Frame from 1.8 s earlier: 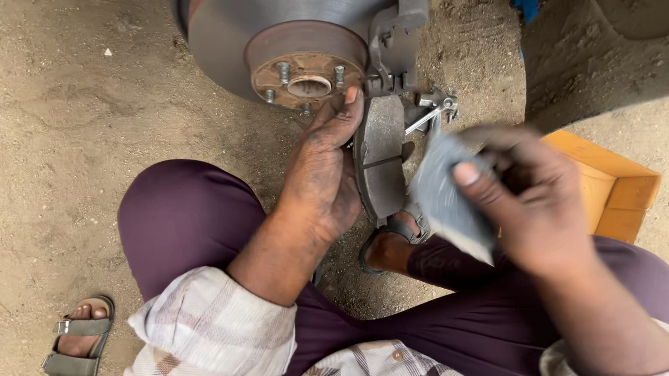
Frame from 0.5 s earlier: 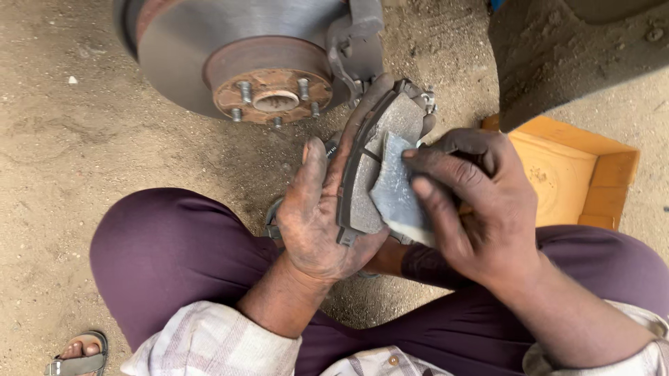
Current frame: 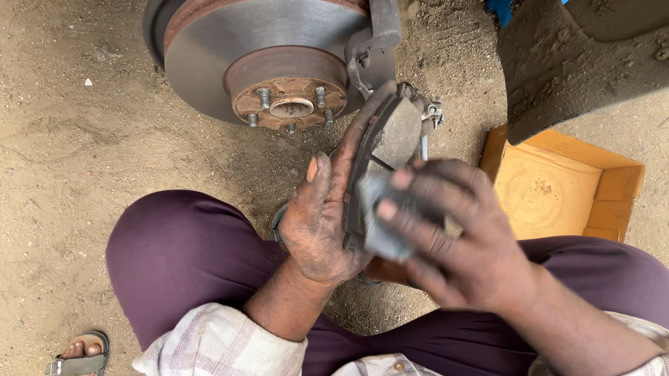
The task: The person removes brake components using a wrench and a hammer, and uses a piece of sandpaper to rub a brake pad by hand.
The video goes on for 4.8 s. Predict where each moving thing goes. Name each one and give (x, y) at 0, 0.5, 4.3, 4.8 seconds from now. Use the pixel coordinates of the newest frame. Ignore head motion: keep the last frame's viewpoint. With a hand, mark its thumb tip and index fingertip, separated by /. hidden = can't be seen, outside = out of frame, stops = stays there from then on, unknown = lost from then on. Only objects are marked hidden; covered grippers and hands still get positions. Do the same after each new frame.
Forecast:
folded piece of grey sandpaper: (385, 217) (428, 139) hidden (499, 164)
left hand: (309, 157)/(386, 102) (290, 153)/(392, 120) unknown
right hand: (388, 258)/(376, 206) (409, 196)/(393, 165) unknown

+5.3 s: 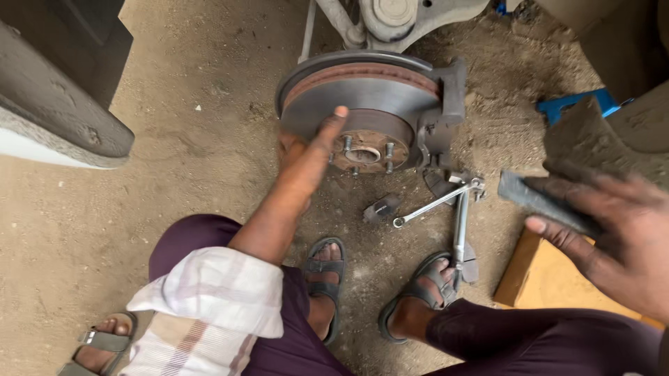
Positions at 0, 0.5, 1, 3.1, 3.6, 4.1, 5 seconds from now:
folded piece of grey sandpaper: (544, 204) (501, 214) (531, 257) hidden hidden (504, 240) (523, 252)
left hand: (346, 121)/(285, 119) (332, 145)/(343, 163) (336, 152)/(340, 169) (229, 170)/(225, 153) outside (497, 249)/(489, 231) (505, 275)/(508, 252)
right hand: (519, 224)/(526, 177) (501, 238)/(500, 194) (540, 279)/(523, 235) unknown

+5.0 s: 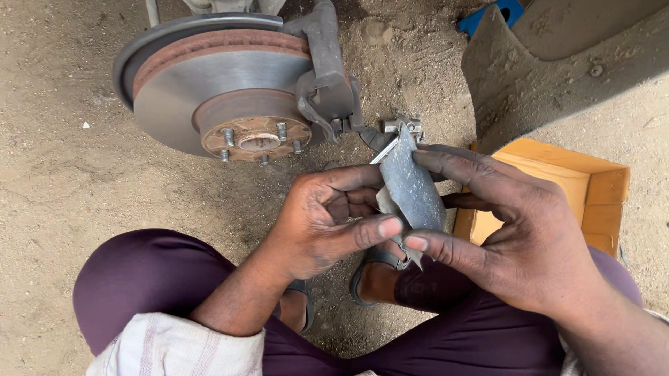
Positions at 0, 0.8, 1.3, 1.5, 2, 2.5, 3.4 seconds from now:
folded piece of grey sandpaper: (412, 191) (413, 168) (413, 179) (409, 190) (414, 183) (410, 174) (411, 184)
left hand: (392, 228)/(401, 194) (342, 172)/(356, 157) (354, 197)/(363, 169) (361, 222)/(382, 182) (380, 223)/(381, 183) (384, 209)/(380, 166) (378, 204)/(375, 154)
right hand: (416, 246)/(423, 161) (483, 169)/(474, 136) (474, 176)/(467, 137) (466, 179)/(457, 140) (460, 180)/(464, 129) (447, 184)/(460, 127) (455, 174)/(456, 140)

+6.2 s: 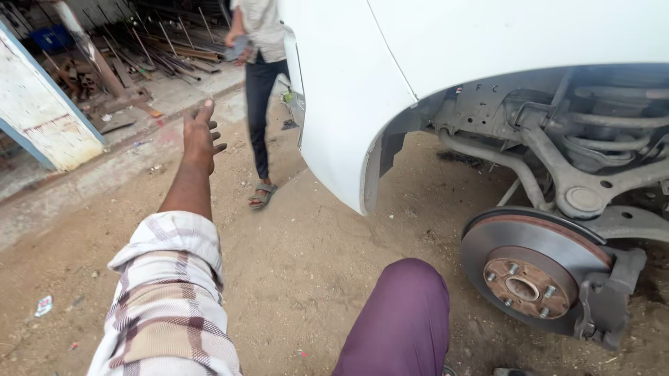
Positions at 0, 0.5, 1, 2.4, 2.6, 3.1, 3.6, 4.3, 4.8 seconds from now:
dark grey slotted brake pad: (237, 48) (214, 83) (183, 129) (647, 332) (634, 341) outside outside outside outside
folded piece of grey sandpaper: hidden hidden hidden (644, 348) (624, 339) (624, 372) (655, 355) (644, 364) outside
left hand: (210, 93)/(197, 97) (120, 82)/(125, 93) (206, 150)/(205, 133) (621, 323)/(644, 303) (593, 303)/(643, 317) (584, 324)/(644, 352) (601, 346)/(647, 375) (607, 348)/(646, 369) (600, 351)/(626, 369)

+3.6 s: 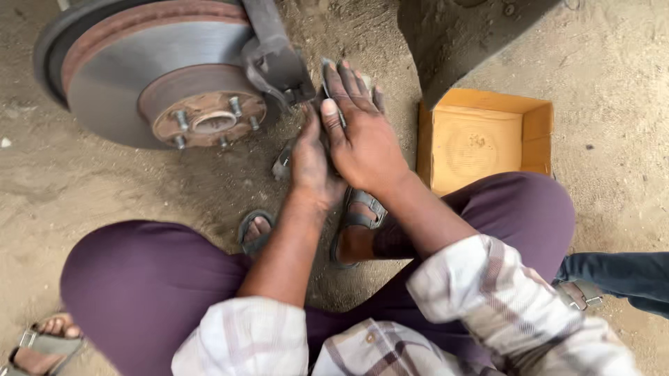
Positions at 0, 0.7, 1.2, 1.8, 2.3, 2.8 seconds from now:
dark grey slotted brake pad: (337, 117) (336, 133) (325, 120) (328, 131) (332, 139) (336, 133)
folded piece of grey sandpaper: (337, 89) (337, 106) (327, 167) (339, 140) (336, 128) (330, 158)
left hand: (301, 108)/(336, 95) (306, 108)/(334, 93) (303, 111)/(323, 102) (308, 117)/(326, 107) (310, 119)/(329, 112) (313, 126)/(325, 118)
right hand: (328, 136)/(332, 90) (335, 145)/(334, 107) (324, 165)/(325, 120) (329, 156)/(337, 119) (330, 158)/(334, 122) (323, 156)/(332, 117)

